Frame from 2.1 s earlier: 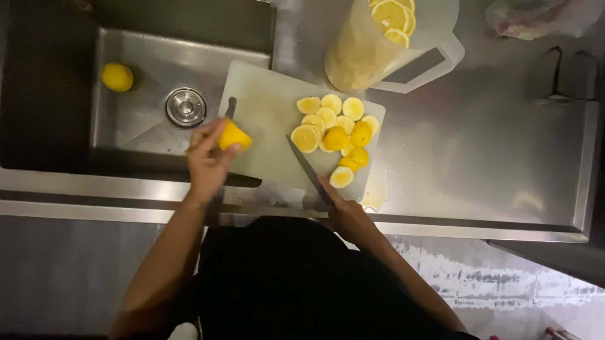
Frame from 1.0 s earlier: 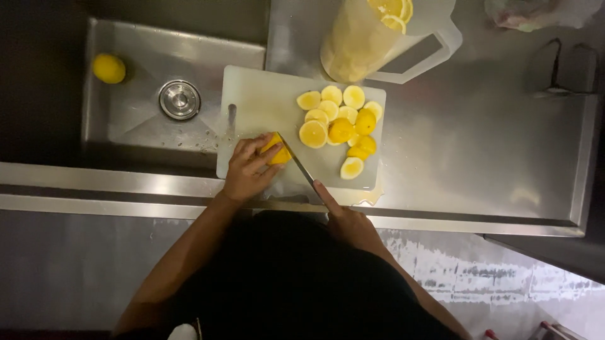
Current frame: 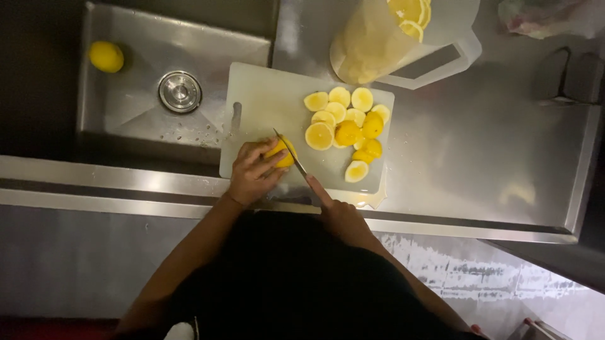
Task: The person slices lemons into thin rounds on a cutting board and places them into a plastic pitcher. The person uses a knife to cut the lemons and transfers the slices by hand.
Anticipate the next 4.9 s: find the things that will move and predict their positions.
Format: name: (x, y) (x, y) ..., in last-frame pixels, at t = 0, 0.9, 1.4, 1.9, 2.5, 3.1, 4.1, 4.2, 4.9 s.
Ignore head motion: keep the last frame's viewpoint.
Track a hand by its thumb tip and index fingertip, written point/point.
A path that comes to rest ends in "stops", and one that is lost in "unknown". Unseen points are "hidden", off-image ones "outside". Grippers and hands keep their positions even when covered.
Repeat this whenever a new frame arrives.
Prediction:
kitchen knife: (304, 173) (309, 181) (306, 182) (297, 174) (294, 170) (308, 173) (295, 165) (300, 172) (288, 153)
right hand: (322, 217)/(311, 179) (332, 222)/(318, 191) (328, 224)/(313, 190) (319, 216)/(303, 180) (314, 205)/(299, 173) (329, 219)/(317, 183) (317, 211)/(303, 173) (322, 216)/(306, 182) (305, 197)/(294, 159)

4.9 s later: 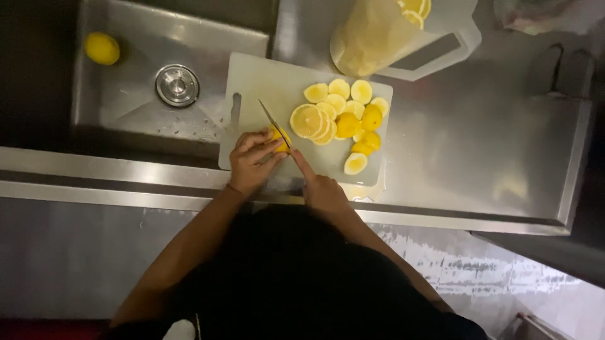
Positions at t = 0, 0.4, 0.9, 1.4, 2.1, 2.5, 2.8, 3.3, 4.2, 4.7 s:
kitchen knife: (288, 144) (286, 148) (314, 161) (313, 175) (284, 148) (296, 164) (296, 164) (299, 167) (308, 158) (309, 168)
right hand: (306, 188)/(295, 150) (298, 191)/(290, 150) (333, 204)/(321, 163) (340, 218)/(323, 181) (308, 191)/(291, 151) (317, 202)/(302, 164) (320, 203)/(304, 167) (321, 201)/(305, 169) (334, 198)/(317, 160) (333, 209)/(313, 174)

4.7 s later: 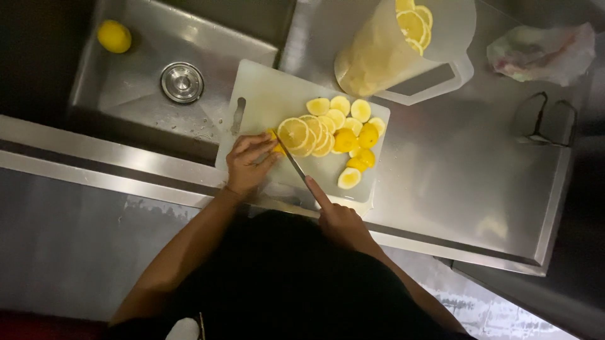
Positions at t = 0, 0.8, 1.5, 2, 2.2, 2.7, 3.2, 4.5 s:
kitchen knife: (302, 174) (279, 144) (291, 165) (280, 148) (292, 164) (299, 173) (307, 176) (300, 179)
cut lemon: (274, 143) (271, 143) (272, 144) (270, 141) (282, 156) (283, 157) (284, 158) (277, 157)
left hand: (279, 152)/(275, 140) (277, 151)/(272, 139) (279, 154)/(271, 142) (277, 152)/(271, 142) (287, 164)/(280, 153) stops
right hand: (322, 217)/(306, 180) (299, 183)/(285, 147) (310, 202)/(297, 167) (300, 185)/(285, 150) (310, 200)/(296, 165) (315, 209)/(303, 176) (329, 219)/(315, 179) (320, 218)/(307, 182)

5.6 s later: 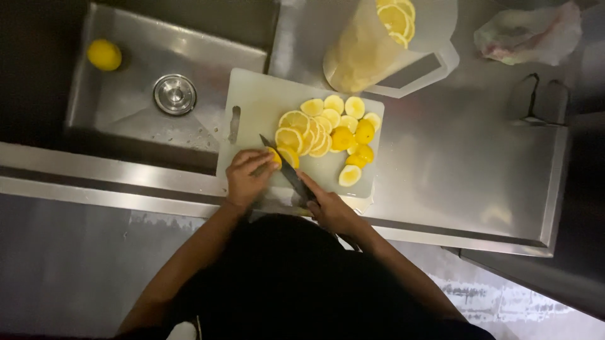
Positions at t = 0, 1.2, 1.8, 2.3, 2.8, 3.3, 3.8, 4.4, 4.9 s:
kitchen knife: (292, 177) (364, 182) (471, 105) (366, 202) (350, 182) (417, 153) (461, 81) (450, 121) (475, 135)
cut lemon: (272, 158) (296, 182) stops
bunch of lemon slices: (290, 138) (329, 104) (403, 9) (402, 11) (402, 11) (402, 11) hidden hidden hidden
stack of lemon slices: (311, 137) (311, 137) (311, 137) (313, 134) (303, 133) (377, 75) (436, 10) (421, 37) (444, 43)
left hand: (279, 163)/(272, 152) (326, 131)/(337, 81) (390, 41)/outside (299, 161)/(313, 104) (302, 148)/(308, 108) (385, 93)/(388, 45) (433, 40)/outside (425, 54)/(422, 27) (450, 60)/(471, 22)
right hand: (309, 205)/(299, 171) (368, 203)/(367, 155) (458, 150)/(490, 98) (373, 226)/(365, 189) (362, 205)/(349, 169) (419, 194)/(428, 149) (459, 148)/(469, 96) (446, 155)/(463, 108) (448, 162)/(497, 130)

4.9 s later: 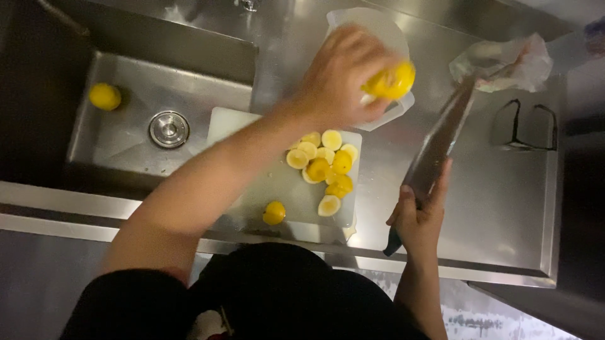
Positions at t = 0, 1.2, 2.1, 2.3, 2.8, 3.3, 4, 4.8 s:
kitchen knife: (430, 165) (317, 171) (302, 172) (287, 180) (288, 193) (280, 183) (272, 178) (286, 201)
yellow lemon: (105, 96) (100, 93) (145, 106) (172, 133) (251, 173) stops
stack of lemon slices: (389, 81) (358, 65) stops
left hand: (389, 98)/(399, 66) (119, 111)/(99, 95) (170, 130)/(160, 105) (200, 162)/(191, 128) (264, 186)/(263, 167) (265, 183)/(266, 167) (267, 181)/(261, 161) (263, 184)/(262, 165)
right hand: (407, 192)/(450, 161) (314, 195)/(328, 169) (302, 198)/(313, 170) (295, 209)/(295, 178) (304, 235)/(295, 203) (299, 226)/(287, 190) (286, 217)/(275, 179) (304, 244)/(293, 208)

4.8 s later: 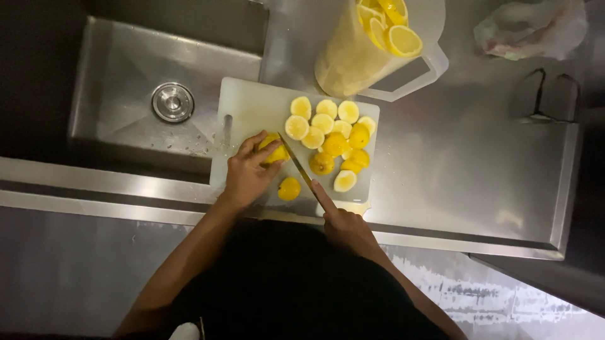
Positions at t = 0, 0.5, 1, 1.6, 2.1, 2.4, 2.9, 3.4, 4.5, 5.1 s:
kitchen knife: (305, 177) (283, 142) (288, 155) (299, 171) (296, 168) (274, 139) (279, 151) (302, 170) (291, 169) (288, 169)
left hand: (281, 159)/(280, 139) (278, 158)/(277, 138) (281, 158)/(276, 137) (280, 161)/(274, 142) (278, 159)/(274, 140) (279, 161)/(274, 142) (280, 162)/(272, 144) stops
right hand: (325, 220)/(313, 183) (301, 189)/(290, 148) (302, 198)/(296, 159) (323, 211)/(310, 175) (320, 209)/(305, 172) (293, 182)/(281, 142) (292, 189)/(283, 150) (327, 212)/(311, 173) (314, 208)/(298, 171) (307, 206)/(294, 171)

